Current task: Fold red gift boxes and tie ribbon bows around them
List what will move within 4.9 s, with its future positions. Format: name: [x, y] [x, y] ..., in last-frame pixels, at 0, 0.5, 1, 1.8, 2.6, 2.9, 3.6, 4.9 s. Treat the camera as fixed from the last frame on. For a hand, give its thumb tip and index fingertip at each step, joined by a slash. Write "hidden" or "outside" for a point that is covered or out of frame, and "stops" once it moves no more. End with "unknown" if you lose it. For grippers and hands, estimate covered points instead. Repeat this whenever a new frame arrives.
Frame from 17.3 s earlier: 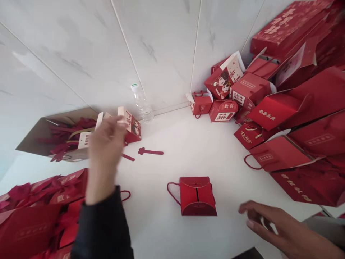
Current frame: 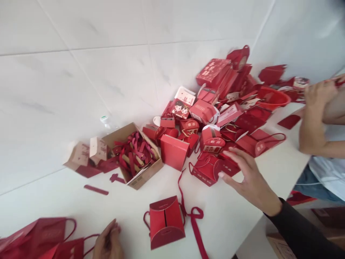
cardboard box of ribbons: [132, 155] [132, 155] [132, 155] [138, 170] [142, 170] [142, 170] [123, 167] [124, 167]
cream and red cartoon gift box: [80, 160] [80, 160] [80, 160] [80, 160] [69, 164] hidden hidden outside
cream and red cartoon gift box: [102, 154] [102, 154] [102, 154] [102, 154] [100, 157] [99, 160] [48, 170] outside
right hand: [218, 171]/[221, 152] [186, 163]/[191, 142] [179, 177]/[176, 167] [150, 181]/[147, 180] [158, 179]/[159, 176] [159, 179]/[159, 176] [146, 171]/[147, 160] [138, 190]/[138, 179]

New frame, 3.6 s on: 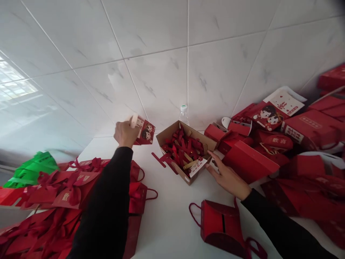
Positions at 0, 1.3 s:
cream and red cartoon gift box: [143, 130] [191, 233]
left hand: [137, 126]/[132, 127] [182, 244]/[177, 217]
right hand: [207, 164]/[207, 154] [195, 176]/[197, 167]

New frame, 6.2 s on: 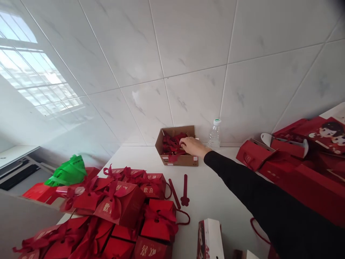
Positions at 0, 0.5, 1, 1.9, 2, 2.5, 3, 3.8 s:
cream and red cartoon gift box: hidden hidden [209, 240] [203, 211] stops
cream and red cartoon gift box: hidden hidden outside [244, 230] [244, 230] [244, 230] outside outside
red gift box with rounded flaps and cord handles: hidden hidden outside outside [317, 255] outside stops
short red ribbon strip: hidden [174, 142] [243, 130] outside outside outside hidden hidden
right hand: [176, 147]/[176, 144] [170, 143]/[170, 140] [252, 126]/[263, 130] outside outside outside outside outside

